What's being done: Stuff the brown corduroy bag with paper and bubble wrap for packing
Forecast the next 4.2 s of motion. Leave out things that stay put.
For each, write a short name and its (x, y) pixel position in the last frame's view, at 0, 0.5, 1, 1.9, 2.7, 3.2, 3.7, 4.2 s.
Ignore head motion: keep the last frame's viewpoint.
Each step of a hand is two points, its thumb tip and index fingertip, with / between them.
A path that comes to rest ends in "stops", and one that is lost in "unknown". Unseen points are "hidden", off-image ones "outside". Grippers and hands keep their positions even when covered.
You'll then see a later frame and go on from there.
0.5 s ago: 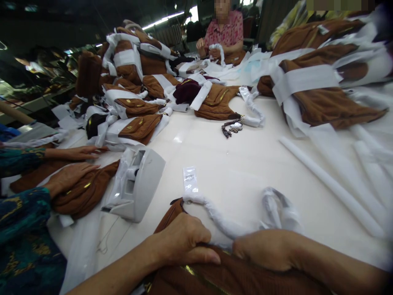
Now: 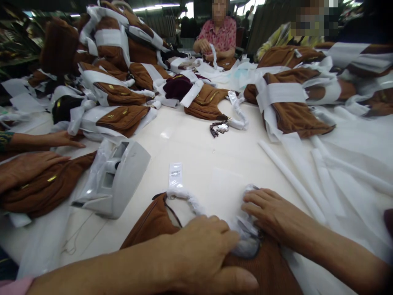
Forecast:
brown corduroy bag: (212, 270) (211, 281) (221, 290) (210, 288) (195, 282) (190, 285) outside outside
bubble wrap stuffing: (244, 242) (247, 271) (259, 267) hidden hidden hidden hidden hidden
left hand: (250, 281)/(232, 250) outside/(235, 287) (267, 259)/(280, 239) (206, 252)/(201, 251) (174, 216)/(174, 216) (163, 199)/(166, 201) (166, 208)/(172, 188) (176, 221)/(175, 201)
right hand: (254, 215)/(243, 215) (286, 225)/(269, 207) (305, 263)/(276, 246) (308, 255)/(278, 242) (218, 272)/(227, 278) (221, 281)/(231, 291) (224, 274)/(234, 279) (234, 235)/(249, 243)

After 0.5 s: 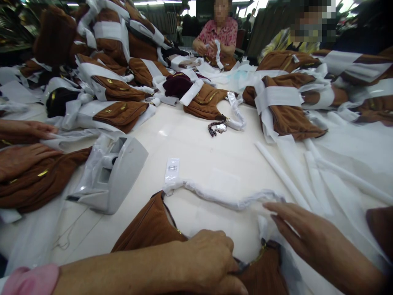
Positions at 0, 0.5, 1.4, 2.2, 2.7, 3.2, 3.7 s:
brown corduroy bag: (206, 275) (216, 283) (205, 280) (190, 275) (185, 278) outside outside
bubble wrap stuffing: (241, 265) (252, 261) hidden hidden hidden hidden hidden
left hand: outside/(228, 280) (259, 253)/(273, 234) (202, 246)/(197, 245) (171, 212)/(171, 212) (161, 195)/(164, 198) (164, 204)/(170, 184) (173, 216)/(172, 197)
right hand: (279, 221)/(263, 204) (295, 256)/(269, 240) (298, 249)/(271, 238) (213, 266)/(221, 271) (216, 274)/(225, 284) (218, 267)/(228, 272) (229, 231)/(243, 238)

